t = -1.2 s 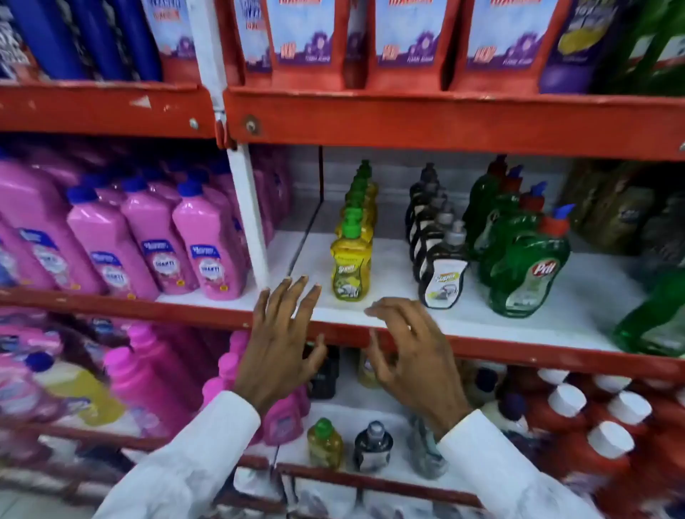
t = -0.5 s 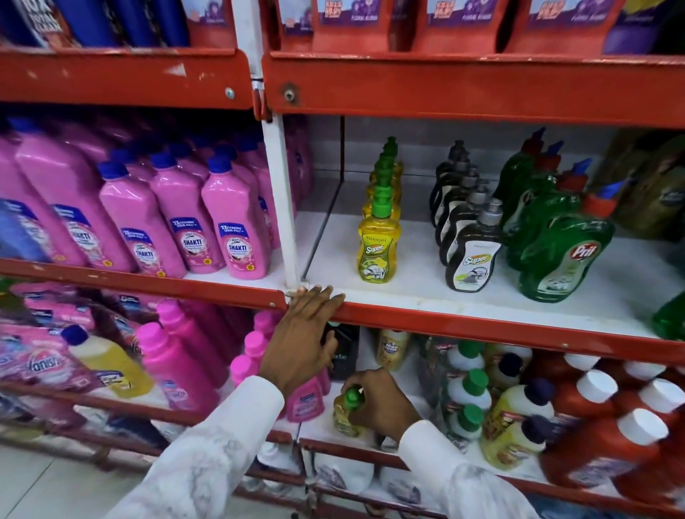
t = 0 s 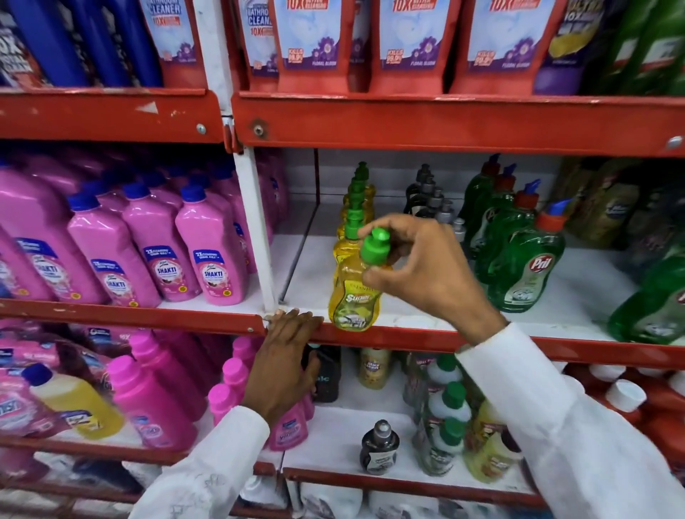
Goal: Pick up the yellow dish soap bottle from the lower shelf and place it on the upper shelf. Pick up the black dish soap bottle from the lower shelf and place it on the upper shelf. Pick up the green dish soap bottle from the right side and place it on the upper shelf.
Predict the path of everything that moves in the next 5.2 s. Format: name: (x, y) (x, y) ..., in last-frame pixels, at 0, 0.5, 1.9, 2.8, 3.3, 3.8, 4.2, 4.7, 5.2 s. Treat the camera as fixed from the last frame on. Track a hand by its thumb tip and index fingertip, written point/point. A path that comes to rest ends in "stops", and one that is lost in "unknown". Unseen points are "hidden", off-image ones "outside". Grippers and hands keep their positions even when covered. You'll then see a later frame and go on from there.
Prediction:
black dish soap bottle with grey cap: (379, 449) (379, 449) (459, 335) (454, 291) stops
green Pril dish soap bottle: (653, 303) (653, 303) (653, 303) (653, 303) (671, 290) (584, 278) (540, 285) stops
left hand: (313, 357)/(317, 321) (316, 360)/(319, 317) (382, 358)/(385, 326) (438, 375)/(436, 333) (452, 370)/(451, 332) (449, 365)/(449, 331) (455, 370)/(455, 333) (529, 322)/(509, 294) (527, 321)/(514, 294)
right hand: (367, 278)/(359, 241) (347, 274)/(344, 240) (473, 330)/(467, 291) (490, 284)/(499, 253) (625, 305)/outside (561, 287)/(612, 280) (518, 295)/(567, 284) (551, 325)/(550, 299) (550, 328)/(554, 301)

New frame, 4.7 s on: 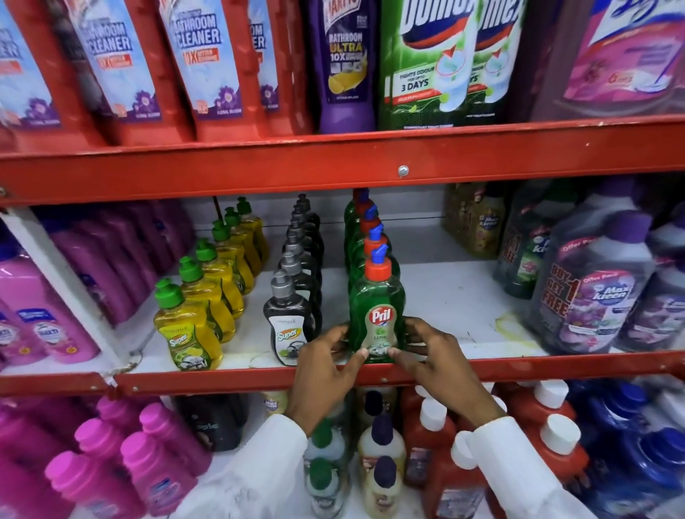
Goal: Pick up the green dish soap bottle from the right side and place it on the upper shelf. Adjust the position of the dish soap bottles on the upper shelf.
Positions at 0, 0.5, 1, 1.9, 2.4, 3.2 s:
left hand: (367, 350)/(354, 322) (367, 348)/(359, 321) (269, 343)/(259, 314) (269, 351)/(264, 319) (166, 355)/(170, 322) (177, 354)/(181, 323)
right hand: (388, 351)/(393, 322) (390, 353)/(398, 324) (302, 354)/(308, 321) (306, 353)/(316, 328) (185, 357)/(201, 321) (201, 352)/(207, 327)

